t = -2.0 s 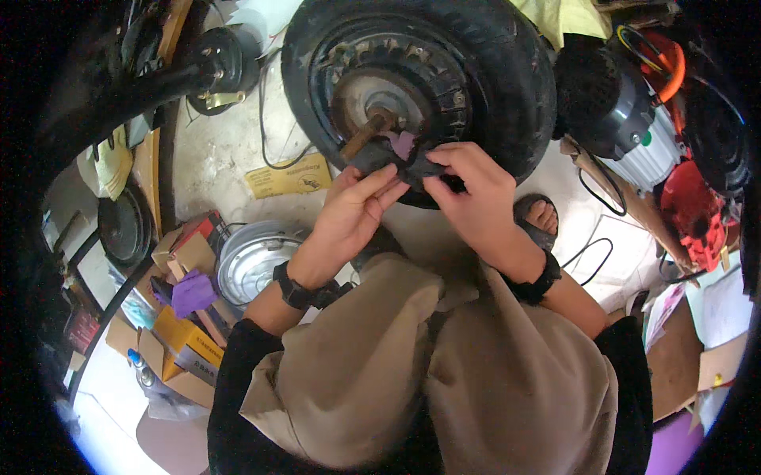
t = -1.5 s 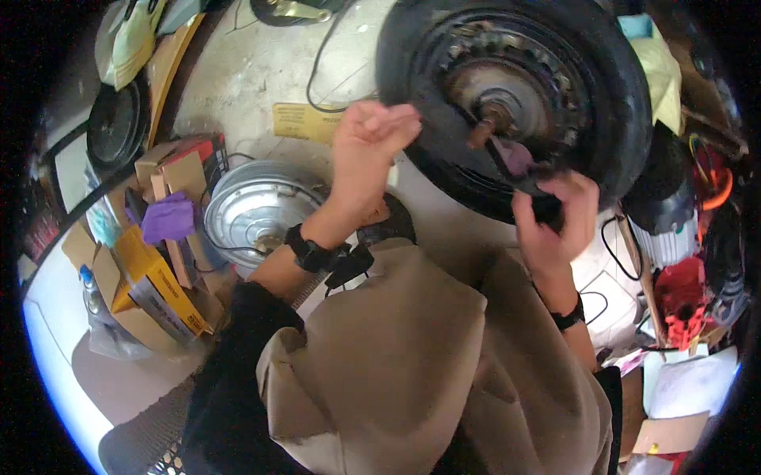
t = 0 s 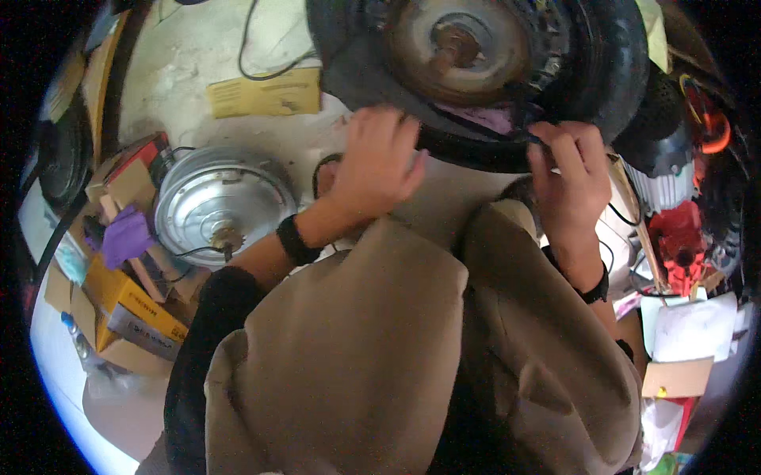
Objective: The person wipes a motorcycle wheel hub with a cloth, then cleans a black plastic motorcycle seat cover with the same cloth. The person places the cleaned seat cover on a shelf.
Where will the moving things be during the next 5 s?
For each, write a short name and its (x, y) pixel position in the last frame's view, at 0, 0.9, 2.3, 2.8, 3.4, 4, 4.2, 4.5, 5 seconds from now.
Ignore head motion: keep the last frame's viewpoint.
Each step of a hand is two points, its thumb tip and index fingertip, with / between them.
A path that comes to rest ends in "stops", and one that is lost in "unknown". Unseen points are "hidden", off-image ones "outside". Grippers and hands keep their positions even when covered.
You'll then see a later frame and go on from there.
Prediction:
dark gray and purple cloth: (434, 119) (362, 25) (656, 186) (648, 240) (641, 209) (651, 192) (636, 205) (644, 223) (656, 216)
left hand: (418, 153)/(409, 119) (359, 30)/outside (520, 242)/(574, 58) (607, 275)/(631, 236) (608, 258)/(615, 230) (614, 253)/(618, 223) (609, 242)/(615, 205) (591, 214)/(623, 189) unknown
right hand: (529, 148)/(530, 133) (407, 126)/(400, 106) (655, 287)/(691, 266) (663, 240)/(678, 230) (658, 215)/(672, 203) (653, 205)/(668, 194) (651, 206)/(664, 198) (658, 237)/(668, 234) (688, 267)/(708, 244)

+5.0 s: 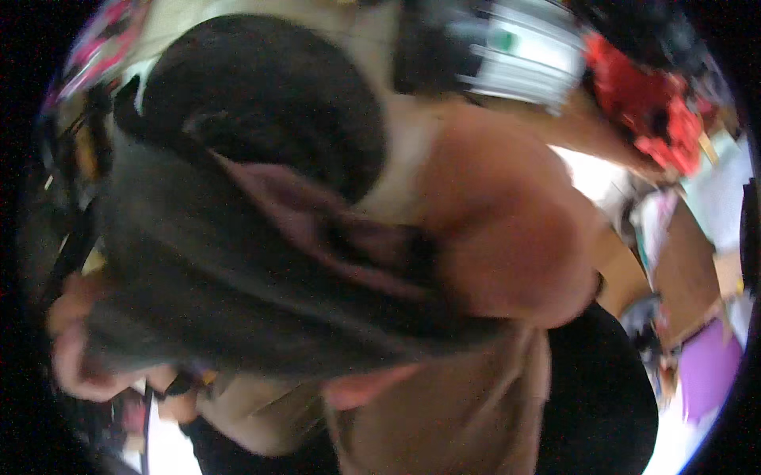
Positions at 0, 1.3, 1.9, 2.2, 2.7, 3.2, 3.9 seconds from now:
dark gray and purple cloth: (262, 273) (217, 68) (166, 95) (166, 134) (162, 188) (179, 302) outside
left hand: (126, 306)/(99, 299) (226, 34)/outside (165, 49)/(188, 51) (176, 106)/(169, 103) (182, 164)/(160, 148) (185, 293)/(172, 281) unknown
right hand: (315, 291)/(375, 216) (240, 44)/outside (187, 208)/(201, 21) (469, 387)/(404, 241) (497, 404)/(478, 341) unknown

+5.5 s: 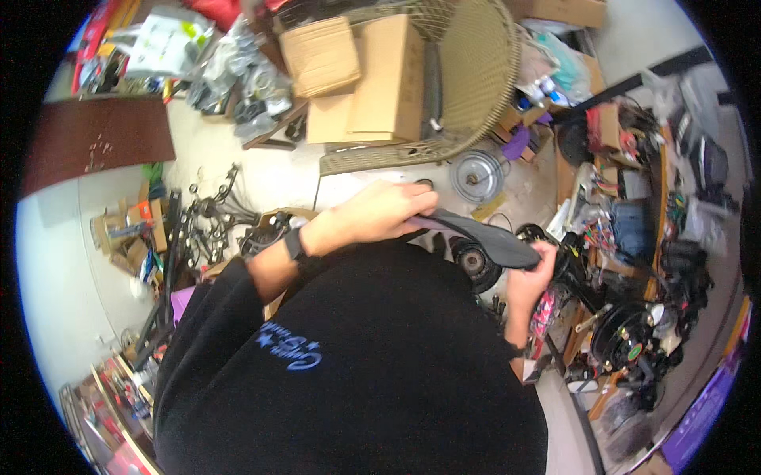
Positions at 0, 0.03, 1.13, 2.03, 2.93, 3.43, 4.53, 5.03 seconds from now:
dark gray and purple cloth: (482, 237) (484, 236) (432, 227) (443, 303) (481, 267) (473, 265) hidden (491, 257)
left hand: (422, 227)/(419, 210) (423, 233)/(422, 216) (377, 264)/(375, 254) (421, 279)/(433, 280) (493, 259)/(498, 257) (484, 256)/(489, 256) (494, 258)/(507, 256) (486, 247)/(493, 251)
right hand: (512, 253)/(532, 246) (511, 250)/(531, 244) (438, 244)/(444, 217) (452, 323)/(456, 300) (476, 276)/(474, 281) (467, 266)/(467, 268) (485, 277)/(497, 281) (486, 266)/(493, 265)

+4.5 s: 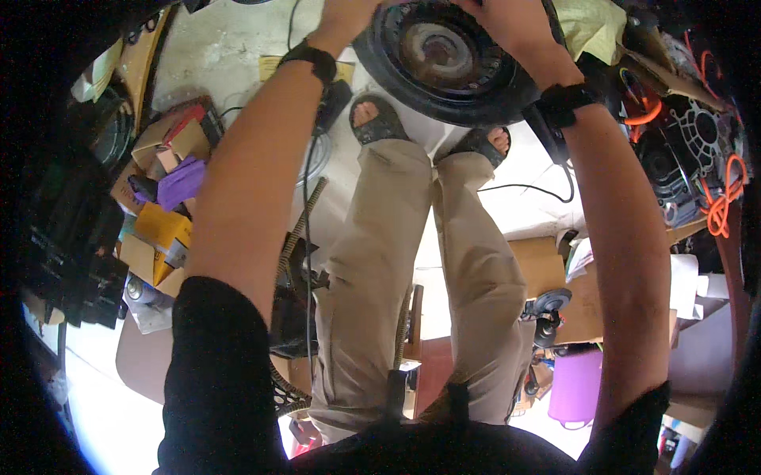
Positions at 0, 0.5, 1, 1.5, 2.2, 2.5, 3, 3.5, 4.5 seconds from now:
dark gray and purple cloth: hidden (384, 5) (421, 38) (323, 34) (458, 144) (462, 183) (476, 116) (466, 109) (484, 114)
left hand: outside (373, 30)/(366, 6) (345, 12)/(326, 12) (408, 138)/(381, 114) (431, 139)/(420, 121) (427, 186)/(419, 178) (449, 95)/(453, 108) (469, 115)/(472, 113) (489, 119)/(491, 122)
right hand: outside (420, 6)/outside (495, 74)/(505, 54) (465, 103)/(475, 48) (506, 172)/(508, 155) (500, 180)/(498, 174) (523, 108)/(528, 110) (530, 109)/(496, 93) (528, 111)/(529, 108)

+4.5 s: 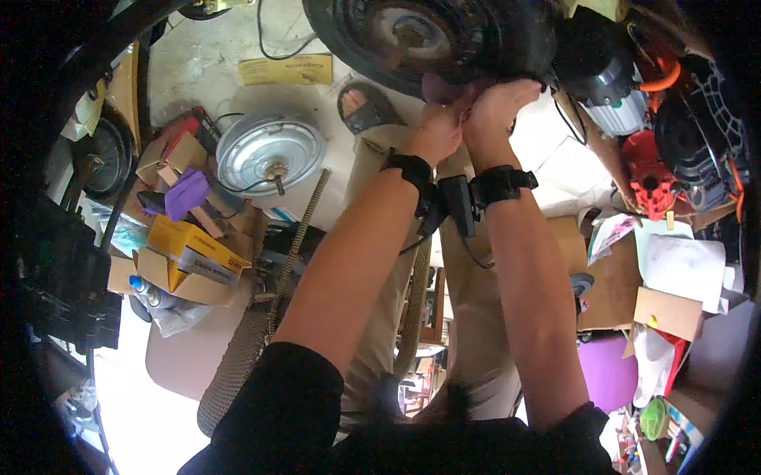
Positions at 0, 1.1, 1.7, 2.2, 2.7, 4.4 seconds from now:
dark gray and purple cloth: (461, 88) (433, 100) (317, 38) (386, 97) (456, 182) (403, 369)
left hand: (467, 93)/(471, 95) (460, 111)/(462, 100) (294, 38)/(284, 21) (381, 128)/(379, 98) (450, 199)/(453, 169) (415, 391)/(404, 369)
right hand: (510, 78)/(513, 74) (485, 87)/(467, 88) (346, 47)/(326, 43) (394, 104)/(386, 117) (470, 206)/(473, 195) (481, 342)/(479, 335)

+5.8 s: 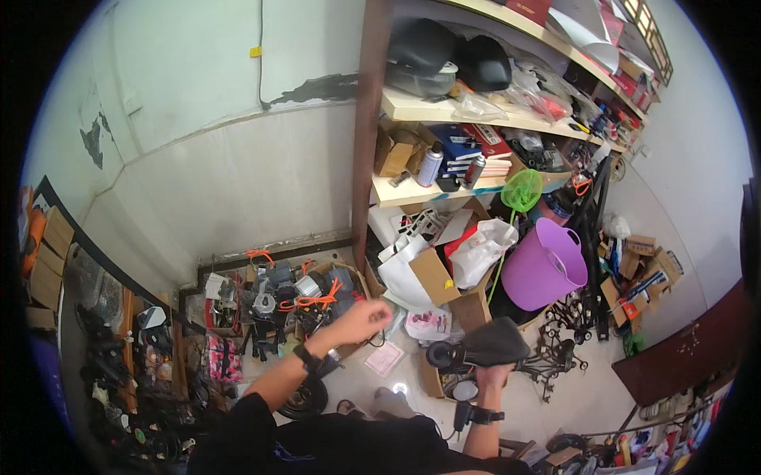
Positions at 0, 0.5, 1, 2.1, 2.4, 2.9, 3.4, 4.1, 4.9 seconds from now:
dark gray and purple cloth: (493, 343) (521, 312) (546, 315) (555, 355) (539, 434) outside outside outside outside
black oblong motorcycle seat: (421, 45) (421, 45) (430, 47) (455, 147) (495, 249) (516, 438) outside outside outside
left hand: (389, 323)/(387, 319) (388, 64)/(374, 75) (405, 50)/(389, 59) (386, 159)/(392, 154) (418, 235)/(425, 236) (495, 391)/(498, 389) outside outside outside
right hand: (513, 344)/(504, 330) (541, 316)/(531, 299) (554, 308)/(544, 302) (574, 367)/(569, 344) (555, 456)/(558, 432) outside outside outside outside

